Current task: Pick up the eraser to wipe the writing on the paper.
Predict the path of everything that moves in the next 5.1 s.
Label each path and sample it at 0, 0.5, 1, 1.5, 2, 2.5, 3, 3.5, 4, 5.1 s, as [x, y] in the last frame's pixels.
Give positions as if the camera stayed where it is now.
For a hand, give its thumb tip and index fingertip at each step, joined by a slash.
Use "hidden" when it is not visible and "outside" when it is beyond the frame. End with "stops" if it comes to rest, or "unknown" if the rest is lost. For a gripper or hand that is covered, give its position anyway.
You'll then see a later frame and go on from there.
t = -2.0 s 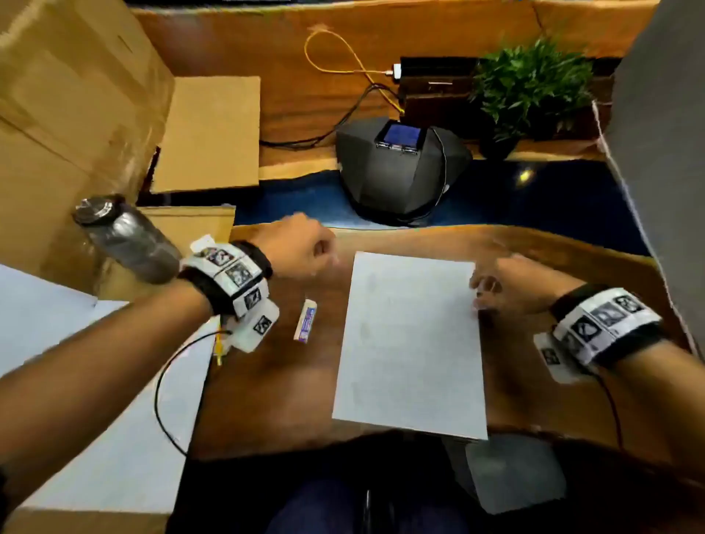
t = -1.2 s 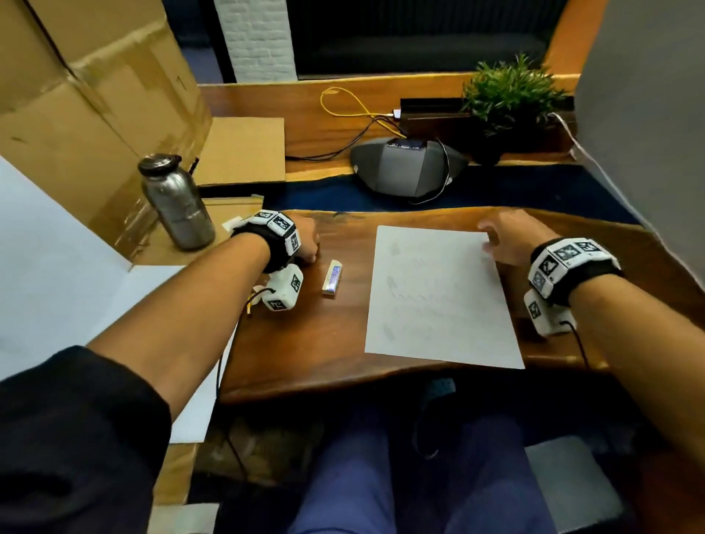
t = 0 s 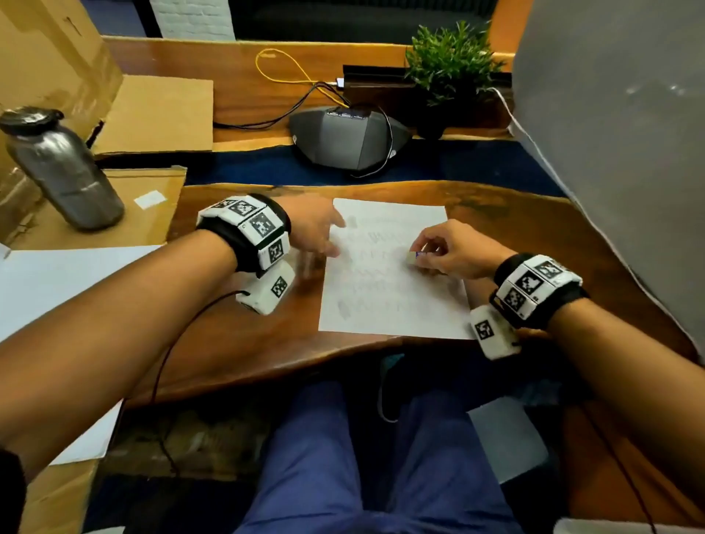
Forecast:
white eraser with blue sleeve: [418, 258] [423, 252] [425, 264] [401, 269] [397, 289] [399, 280] [403, 275] [410, 274] [408, 272] [420, 263]
white paper sheet with faint pencil writing: [391, 266] [364, 265] [362, 260] [361, 251] [362, 249] [363, 249] [357, 251] [356, 251] [356, 250] [321, 282]
left hand: [339, 251]/[335, 238] [336, 298]/[369, 252] [367, 303]/[377, 242] [364, 319]/[392, 249] [364, 321]/[388, 252] [365, 321]/[391, 251] [371, 323]/[390, 250] [374, 323]/[391, 248] [371, 324]/[390, 248] [389, 313]/[377, 261]
right hand: [415, 260]/[414, 257] [427, 251]/[418, 254] [414, 275]/[410, 262] [393, 270]/[388, 262] [388, 298]/[384, 291] [388, 289]/[387, 284] [392, 286]/[391, 279] [399, 286]/[398, 280] [397, 284]/[398, 278] [413, 273]/[415, 264]

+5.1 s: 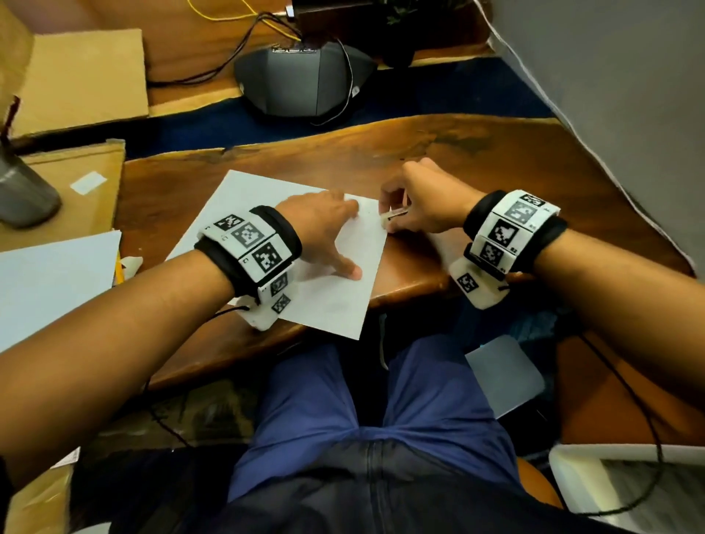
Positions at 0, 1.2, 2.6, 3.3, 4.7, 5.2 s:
white eraser with blue sleeve: [393, 215] [382, 204] [345, 245] [370, 206] [378, 210] [377, 209]
white paper sheet with faint pencil writing: [289, 250] [288, 250] [285, 250] [285, 250] [285, 250] [299, 230]
left hand: [362, 275]/[346, 218] [355, 290]/[363, 203] [354, 290]/[355, 208] [354, 291]/[357, 201] [356, 290]/[358, 200] [341, 296]/[346, 206]
right hand: [385, 227]/[387, 217] [374, 217]/[380, 211] [345, 251]/[351, 247] [364, 215]/[369, 213] [373, 223]/[381, 218] [373, 217]/[374, 212]

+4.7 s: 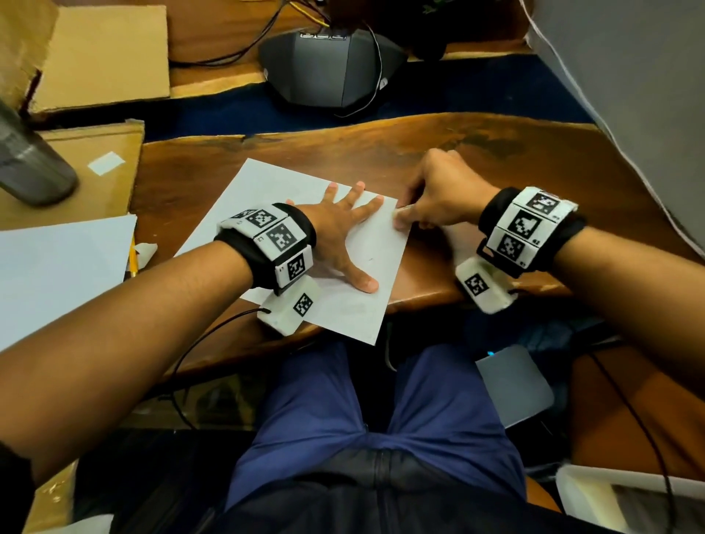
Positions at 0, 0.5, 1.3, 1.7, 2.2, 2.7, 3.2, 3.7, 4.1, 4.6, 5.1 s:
white eraser with blue sleeve: [401, 211] [400, 210] [392, 223] [385, 251] [391, 237] [392, 221] [376, 236] [365, 259] [379, 225] [386, 214] [397, 192]
white paper sheet with faint pencil writing: [302, 247] [317, 227] [317, 225] [315, 225] [315, 227] [314, 226] [315, 226] [315, 226] [314, 226] [315, 227] [322, 208]
left hand: [373, 294]/[380, 198] [358, 298]/[367, 204] [355, 301]/[374, 207] [355, 303]/[373, 206] [356, 302]/[373, 206] [356, 302]/[373, 206] [356, 303]/[374, 209] [356, 302]/[374, 210] [356, 303]/[374, 209] [354, 304]/[374, 207] [364, 276]/[373, 198]
right hand: [395, 224]/[404, 219] [395, 218]/[397, 212] [383, 234]/[389, 229] [381, 258]/[388, 252] [383, 247]/[391, 243] [379, 237]/[386, 230] [369, 249]/[378, 242] [362, 272]/[369, 265] [375, 236]/[383, 231] [380, 225]/[389, 222] [392, 205]/[398, 202]

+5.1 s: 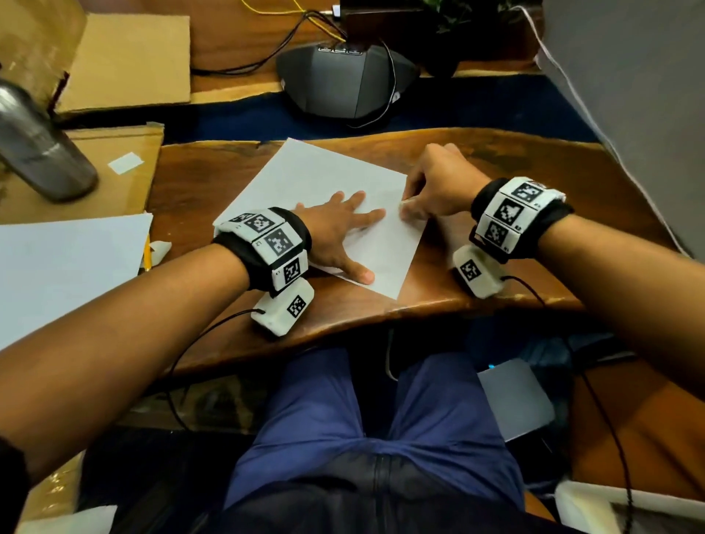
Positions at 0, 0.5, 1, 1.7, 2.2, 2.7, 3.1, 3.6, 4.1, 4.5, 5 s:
white eraser with blue sleeve: [407, 201] [398, 237] [406, 237] [404, 244] [395, 242] [384, 246] [370, 262] [376, 255] [372, 275] [374, 217] [386, 236]
left hand: [371, 282]/[382, 207] [366, 292]/[385, 208] [369, 294]/[388, 206] [372, 295]/[389, 206] [371, 296]/[387, 206] [370, 296]/[389, 214] [366, 295]/[383, 219] [368, 296]/[385, 217] [367, 299]/[389, 214] [365, 299]/[382, 216] [341, 267]/[380, 208]
right hand: [400, 214]/[407, 212] [392, 250]/[396, 247] [395, 250]/[400, 245] [392, 260]/[398, 255] [382, 259]/[386, 252] [375, 265]/[375, 256] [369, 264]/[364, 257] [376, 267]/[367, 259] [376, 282]/[364, 274] [372, 234]/[364, 222] [381, 243]/[377, 238]

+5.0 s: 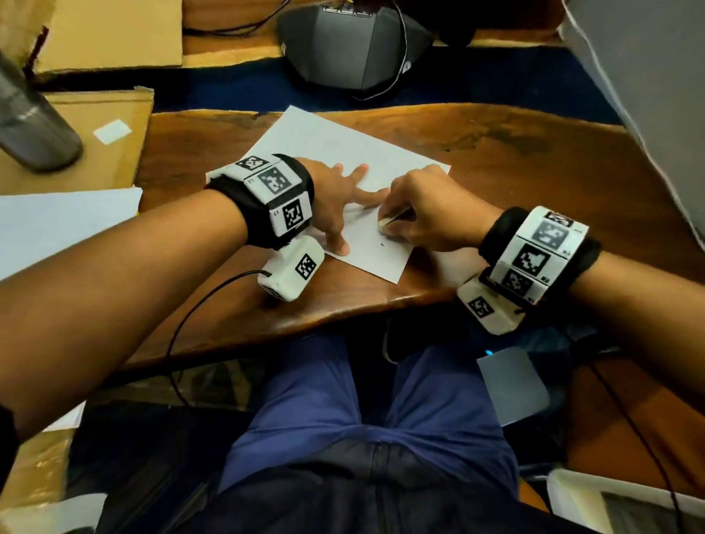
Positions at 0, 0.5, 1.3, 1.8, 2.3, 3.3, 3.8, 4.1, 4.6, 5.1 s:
white eraser with blue sleeve: [391, 220] [379, 255] [426, 168] [427, 165] [430, 164] [385, 204] [369, 235] [370, 228] [377, 203] [385, 187]
white paper sheet with faint pencil writing: [334, 190] [333, 191] [336, 166] [339, 165] [337, 163] [334, 190] stops
left hand: [343, 251]/[386, 189] [341, 251]/[389, 189] [406, 297]/[357, 225] [420, 230]/[366, 172] [435, 237]/[400, 184] [348, 238]/[354, 193] [346, 248]/[369, 172] stops
right hand: [386, 227]/[382, 221] [382, 262]/[374, 259] [411, 181]/[411, 172] [414, 176]/[415, 168] [418, 172]/[416, 161] [376, 215]/[378, 205] [366, 240]/[366, 236] [365, 235]/[364, 230] [369, 215]/[370, 208] [371, 201]/[375, 193]

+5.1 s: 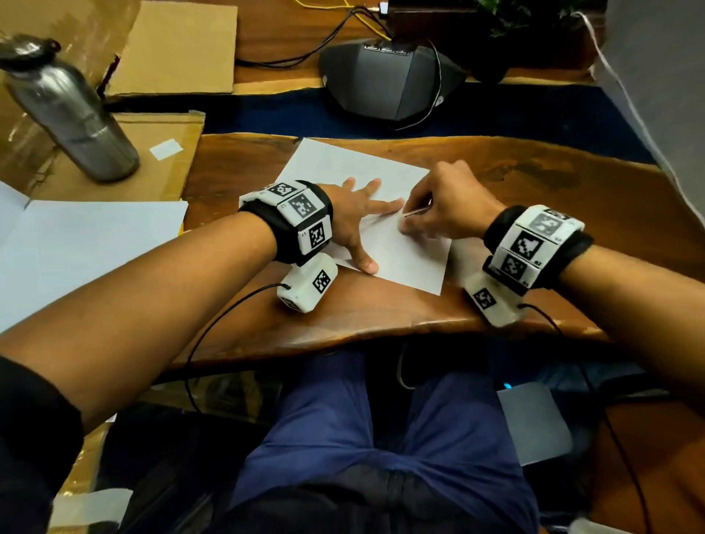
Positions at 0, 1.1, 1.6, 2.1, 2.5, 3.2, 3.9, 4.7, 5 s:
white eraser with blue sleeve: [414, 214] [397, 225] [389, 217] [378, 241] [391, 207] [419, 193] [410, 219] [406, 231] [400, 228]
right hand: [400, 226]/[404, 219] [388, 239]/[393, 232] [379, 227]/[382, 220] [373, 250]/[376, 244] [381, 223]/[380, 212] [404, 205]/[411, 199] [403, 225]/[406, 225] [398, 242]/[401, 237] [392, 237]/[394, 233]

